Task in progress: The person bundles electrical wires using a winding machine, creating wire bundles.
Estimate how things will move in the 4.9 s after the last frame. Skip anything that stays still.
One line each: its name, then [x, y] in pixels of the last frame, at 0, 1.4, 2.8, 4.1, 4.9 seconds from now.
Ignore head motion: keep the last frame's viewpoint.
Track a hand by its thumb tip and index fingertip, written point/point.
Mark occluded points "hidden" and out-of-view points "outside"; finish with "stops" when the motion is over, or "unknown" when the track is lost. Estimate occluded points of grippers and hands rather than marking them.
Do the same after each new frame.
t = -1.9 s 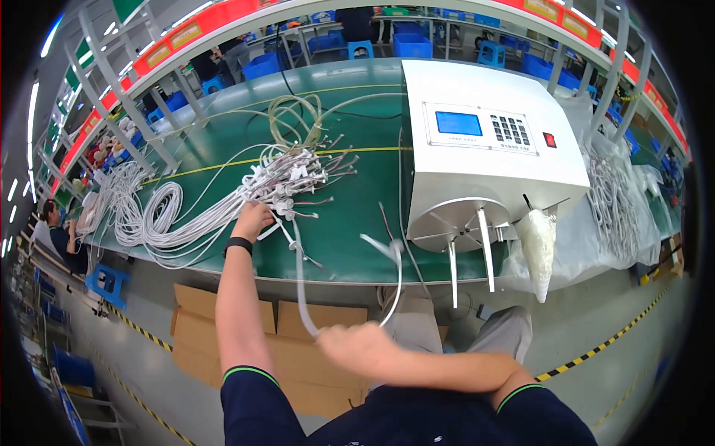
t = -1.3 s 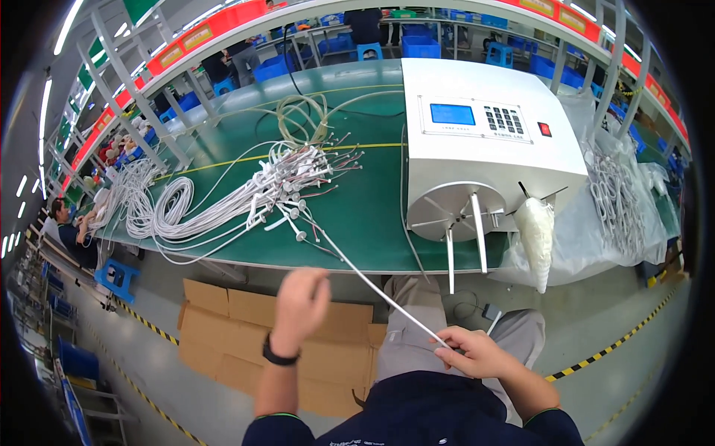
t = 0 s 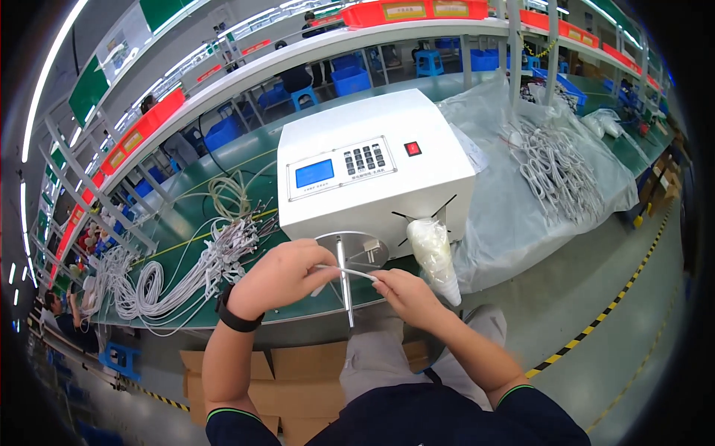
single white cable: [355, 272] [354, 251] [357, 249] [353, 255] [347, 261]
left hand: [334, 276]/[330, 270] [334, 260]/[333, 259] [336, 268]/[333, 264] [338, 289]/[340, 287] [329, 294]/[331, 292]
right hand: [375, 289]/[372, 279] [389, 261]/[393, 250] [387, 273]/[393, 262] [341, 274]/[345, 270] [382, 287]/[384, 276]

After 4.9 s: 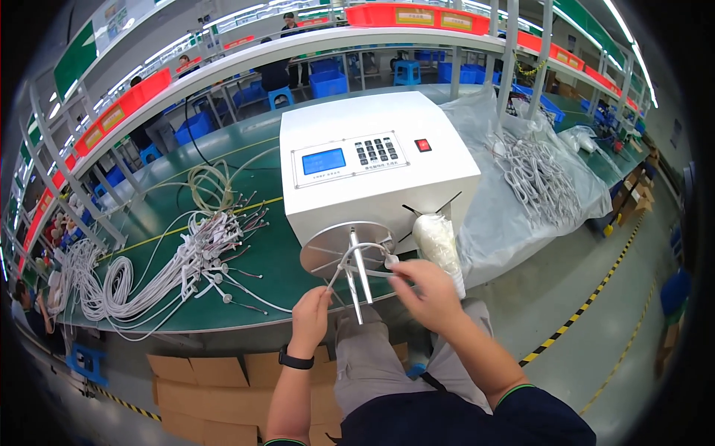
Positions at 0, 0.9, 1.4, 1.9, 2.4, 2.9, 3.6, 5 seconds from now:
left hand: [328, 293]/[329, 291] [296, 277]/[294, 276] [260, 279]/[261, 278] [308, 259]/[307, 253] [296, 278]/[297, 275] [311, 287]/[317, 286] [318, 286]/[327, 284] [319, 295]/[332, 295]
right hand: [395, 282]/[395, 271] [419, 316]/[417, 308] [410, 312]/[408, 304] [413, 304]/[412, 295] [377, 275]/[382, 254] [376, 285]/[380, 267] [376, 282]/[359, 272] [377, 281]/[363, 282]

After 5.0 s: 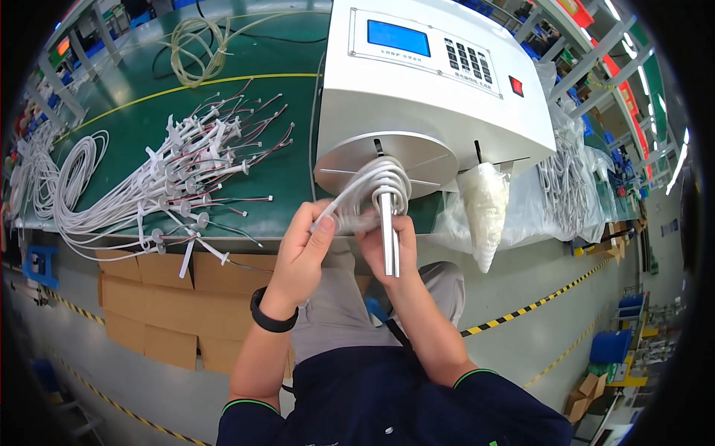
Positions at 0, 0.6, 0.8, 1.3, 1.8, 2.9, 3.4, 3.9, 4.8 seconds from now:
single white cable: [374, 190] [378, 190] [372, 225] [381, 301] [358, 351] [217, 344] [166, 394] [258, 383] [177, 433]
bunch of white cables: [140, 190] [140, 190] [140, 190] [126, 203] [124, 201] [122, 155] stops
left hand: [325, 220]/[339, 223] [318, 278]/[330, 230] [149, 278]/[141, 239] [141, 234]/[141, 183] [128, 204]/[133, 178] [179, 326]/[172, 306] [190, 345]/[191, 339] [202, 357]/[211, 361] unknown
right hand: [392, 216]/[375, 211] [392, 224]/[398, 213] [385, 257]/[389, 248] [403, 309]/[404, 297] [378, 349]/[371, 342] [192, 280]/[206, 303] unknown

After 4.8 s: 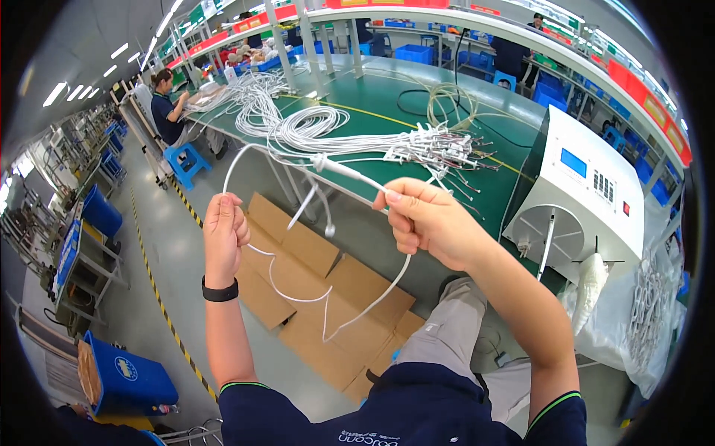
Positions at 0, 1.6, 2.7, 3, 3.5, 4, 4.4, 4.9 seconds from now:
single white cable: [327, 307] [283, 207] [411, 198] [452, 206] [471, 287] [501, 312] [507, 292] [510, 286]
left hand: [223, 197]/[237, 205] [191, 80]/[210, 96] [451, 243]/[443, 218] [481, 255]/[491, 258] [480, 323]/[486, 314] [494, 312]/[502, 303] [525, 271]/[514, 265] [515, 263]/[508, 262]
right hand: [388, 195]/[378, 211] outside/[558, 26] [447, 158]/[444, 152] [514, 271]/[522, 248] [511, 331]/[514, 324] [519, 330]/[522, 312] [537, 271]/[525, 272] [534, 275]/[529, 272]

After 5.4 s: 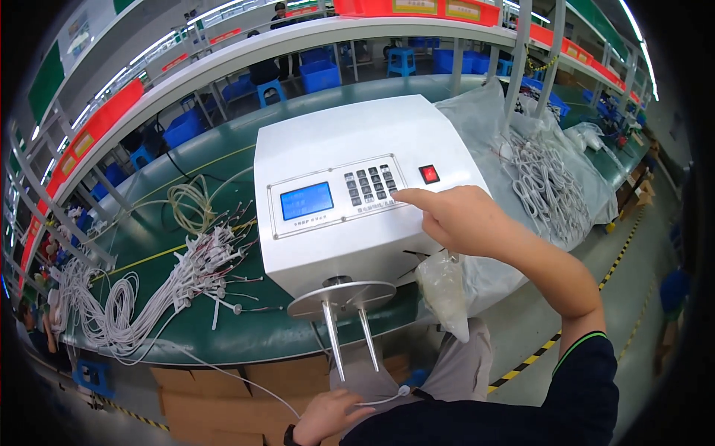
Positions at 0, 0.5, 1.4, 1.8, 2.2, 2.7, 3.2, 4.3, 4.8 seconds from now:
single white cable: [363, 405] [360, 397] [357, 401] [358, 399] [358, 399] [356, 400] [339, 386] [356, 371] [356, 372]
left hand: [369, 408]/[361, 404] [355, 400]/[349, 400] [352, 404]/[346, 403] [351, 403]/[344, 403] [351, 402]/[345, 403] [351, 405]/[343, 404] [329, 377]/[318, 369] [346, 360]/[327, 362] [346, 361]/[326, 362]
right hand: [430, 218]/[406, 199] [409, 214]/[385, 200] [412, 211]/[388, 197] [406, 214]/[387, 203] [406, 216]/[388, 204] [409, 219]/[386, 204] [380, 347]/[388, 324] [360, 319]/[349, 318] [354, 326]/[343, 326]

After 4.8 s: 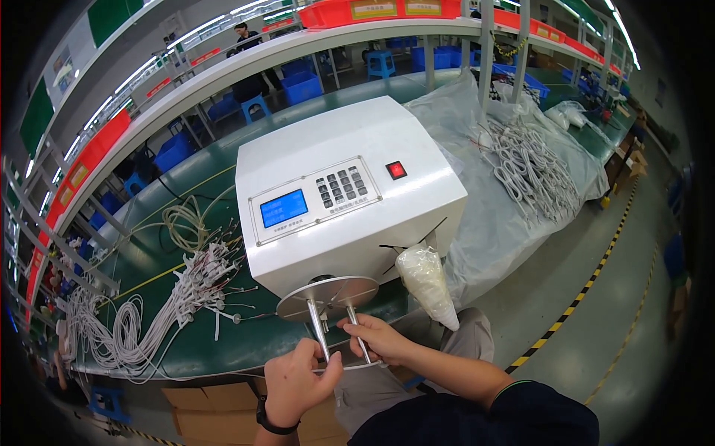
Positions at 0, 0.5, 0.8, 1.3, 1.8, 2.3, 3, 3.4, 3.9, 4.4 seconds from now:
single white cable: [349, 368] [349, 369] [350, 369] [350, 369] [347, 370] [346, 373] [345, 374] [357, 375] [315, 382] [340, 375]
left hand: [337, 357]/[319, 360] [332, 356]/[318, 360] [332, 355]/[318, 360] [332, 356]/[318, 360] [331, 355]/[318, 360] [334, 357]/[320, 360] [326, 355]/[321, 366] [336, 357]/[332, 369] [362, 362]/[355, 343] [327, 368]/[323, 363]

